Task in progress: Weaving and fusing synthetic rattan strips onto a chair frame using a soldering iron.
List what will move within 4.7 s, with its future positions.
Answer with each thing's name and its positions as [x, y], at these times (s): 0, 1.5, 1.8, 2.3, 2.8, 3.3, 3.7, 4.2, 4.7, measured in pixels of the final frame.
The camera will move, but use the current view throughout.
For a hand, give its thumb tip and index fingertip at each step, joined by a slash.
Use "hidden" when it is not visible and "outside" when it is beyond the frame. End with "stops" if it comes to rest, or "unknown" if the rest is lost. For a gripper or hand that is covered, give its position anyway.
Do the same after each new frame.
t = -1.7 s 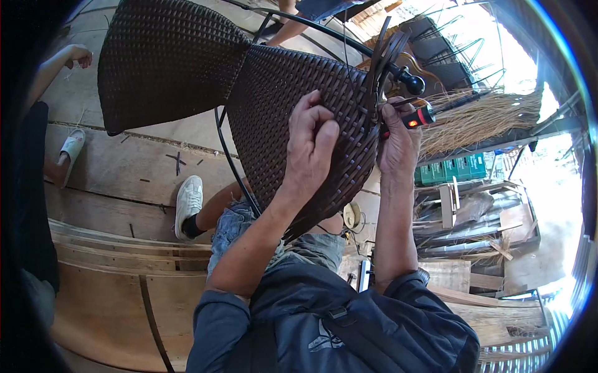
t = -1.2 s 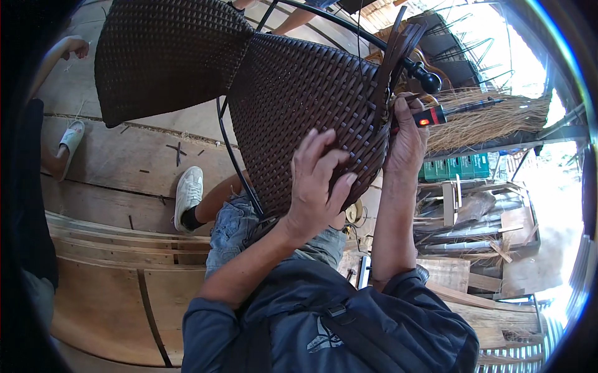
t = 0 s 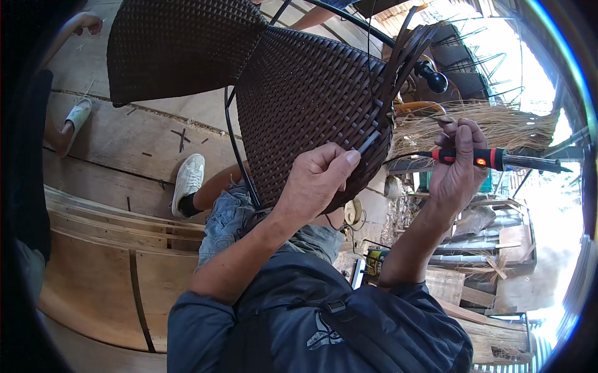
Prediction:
small brown woven rattan chair with black metal frame: [271, 79] [282, 65] [295, 73] [313, 78] [304, 80] [303, 91] [334, 104] [313, 106] [314, 97]
red and black soldering iron: [500, 159] [515, 185] [467, 189] [474, 183] [442, 175] [440, 181] [417, 244] [365, 224] [355, 206]
left hand: [352, 155]/[352, 174] [358, 140]/[354, 165] [364, 137]/[358, 154] [370, 129]/[366, 146] [371, 117]/[365, 137] [366, 120]/[349, 119] [321, 112]/[314, 92] [309, 120]/[296, 104] [310, 167]/[293, 148]
right hand: [465, 129]/[461, 121] [468, 158]/[468, 149] [426, 171]/[426, 164] [400, 149]/[395, 133] [369, 147]/[365, 125] [370, 147]/[367, 130] [404, 252]/[406, 250] [356, 230]/[355, 232] [346, 208]/[348, 205]

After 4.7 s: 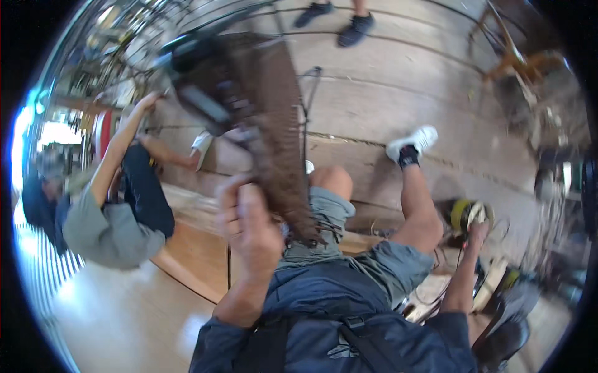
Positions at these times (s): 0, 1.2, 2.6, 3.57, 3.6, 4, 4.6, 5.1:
small brown woven rattan chair with black metal frame: [262, 121] [205, 119] [208, 130] [221, 132] [221, 133] [225, 135] [212, 157] [205, 163]
red and black soldering iron: [480, 216] [459, 244] [459, 244] hidden hidden hidden hidden hidden
metal scissors: [397, 316] [397, 316] [478, 256] hidden hidden hidden [202, 161] [179, 184]
left hand: [262, 196]/[243, 181] [204, 164]/[205, 148] [254, 186]/[268, 185] [274, 177]/[287, 208] [274, 176]/[287, 209] [278, 175]/[291, 205] [248, 174]/[265, 207] [206, 137]/[226, 119]
right hand: [475, 217]/[479, 213] [510, 258]/[513, 244] [504, 253]/[508, 231] [211, 116]/[223, 114] [211, 120]/[221, 117] [197, 127]/[209, 116] [204, 114]/[211, 121] [174, 141]/[197, 125]

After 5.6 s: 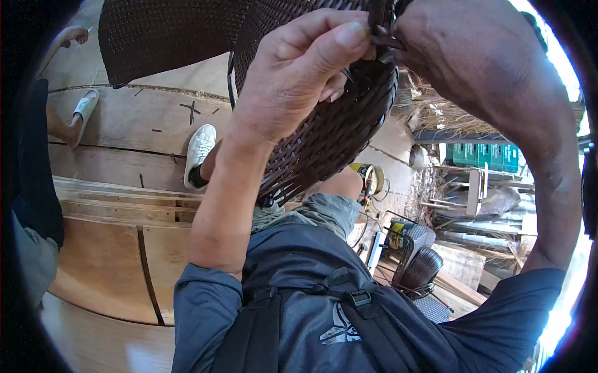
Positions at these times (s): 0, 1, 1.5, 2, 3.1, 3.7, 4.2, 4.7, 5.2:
small brown woven rattan chair with black metal frame: [243, 47] [261, 45] [266, 48] [265, 57] [262, 36] [275, 16] [262, 23] [235, 34] [248, 66]
metal scissors: [385, 41] [392, 48] [389, 52] [387, 51] [514, 97] hidden hidden hidden hidden
left hand: [348, 34]/[367, 42] [372, 151]/[372, 138] [345, 81]/[343, 109] [354, 83]/[350, 113] [363, 64]/[343, 85] [320, 56]/[319, 69] [349, 50]/[351, 74] [268, 30]/[336, 48] [273, 195]/[266, 173]
right hand: [423, 44]/[432, 47] [442, 54]/[464, 74] [428, 40]/[441, 52] [440, 41]/[460, 62] [530, 124]/[526, 109] [380, 195]/[379, 198] [379, 56]/[389, 57] [427, 22]/[438, 26] [409, 26]/[392, 20]

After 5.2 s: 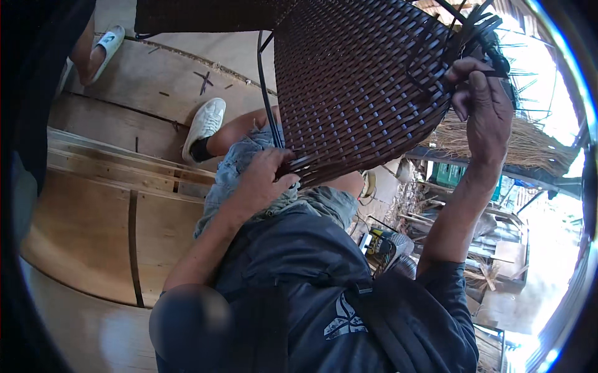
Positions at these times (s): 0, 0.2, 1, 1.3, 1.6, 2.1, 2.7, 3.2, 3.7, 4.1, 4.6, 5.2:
small brown woven rattan chair with black metal frame: [318, 47] [307, 48] [315, 54] [320, 52] [314, 45] [328, 29] [331, 24] [315, 22] [316, 27] [320, 25] [318, 26] outside
left hand: [294, 178]/[290, 155] [290, 180]/[290, 154] [297, 169]/[297, 158] [307, 165]/[306, 175] [308, 170]/[304, 160] [309, 159]/[300, 162] [298, 163]/[288, 169] [308, 171]/[297, 178] [311, 172]/[300, 180] [310, 173]/[299, 182] [309, 174]/[298, 182] [430, 63]/[437, 12]
right hand: [471, 67]/[456, 56] [471, 60]/[459, 54] [466, 66]/[472, 49] [475, 56]/[463, 48] [472, 54]/[462, 47] [463, 60]/[459, 53] [446, 63]/[445, 59] [419, 92]/[432, 76] [449, 85]/[452, 82] [455, 85]/[455, 82] [463, 79]/[460, 76] [446, 56]/[455, 66]

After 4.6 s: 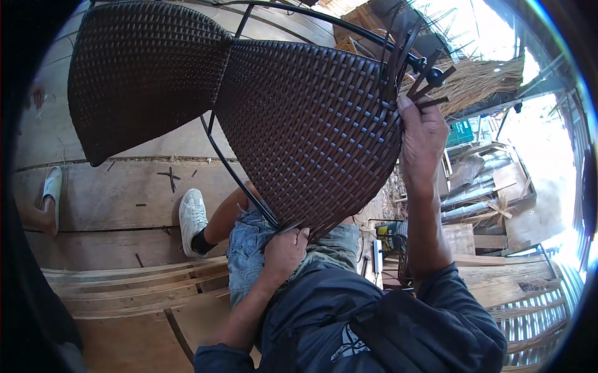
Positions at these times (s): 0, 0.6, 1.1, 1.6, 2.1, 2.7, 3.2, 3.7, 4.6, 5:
small brown woven rattan chair with black metal frame: [254, 101] [238, 83] [239, 82] [242, 82] [242, 71] [235, 76] [243, 74] [239, 80] [276, 75] [293, 67]
left hand: [306, 230]/[300, 239] [370, 98]/[357, 39] [374, 108]/[355, 55] [389, 106]/[351, 57] [383, 103]/[342, 57] [379, 104]/[345, 56] [375, 101]/[345, 56] [381, 110]/[346, 56] [342, 135]/[337, 52] [351, 75]/[345, 54]
right hand: [403, 96]/[399, 93] [382, 86]/[392, 89] [395, 88]/[393, 87] [400, 81]/[396, 82] [391, 108]/[388, 97] [407, 101]/[398, 104] [383, 111]/[389, 100] [398, 96]/[393, 93] [382, 89]/[379, 91] [365, 90]/[363, 91]

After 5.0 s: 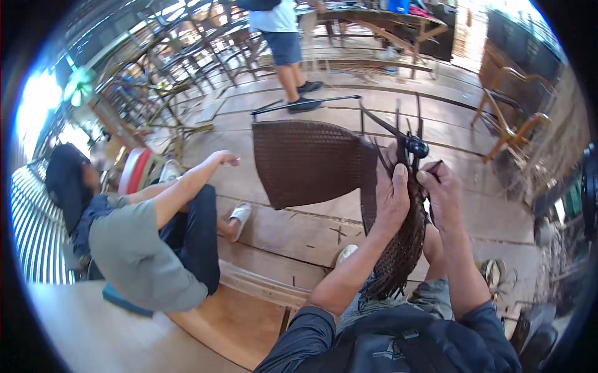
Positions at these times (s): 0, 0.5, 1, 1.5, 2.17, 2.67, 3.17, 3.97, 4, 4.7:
small brown woven rattan chair with black metal frame: [360, 173] [379, 168] [390, 168] [401, 162] [403, 146] [406, 154] [398, 162] [406, 161] [405, 162] [389, 158]
left hand: [399, 167]/[400, 150] [425, 232]/[394, 202] [419, 228]/[397, 195] [407, 231]/[387, 197] [406, 229]/[377, 194] [411, 228]/[377, 195] [409, 232]/[378, 200] [376, 206]/[373, 190] [380, 207]/[373, 193] [394, 196]/[411, 178]
right hand: [420, 173]/[420, 174] [417, 172]/[417, 174] [417, 170]/[415, 173] [420, 169]/[411, 169] [456, 167]/[457, 154] [406, 180]/[400, 173] [405, 181]/[402, 180] [408, 175]/[403, 178] [409, 174]/[405, 177] [411, 168]/[407, 171]

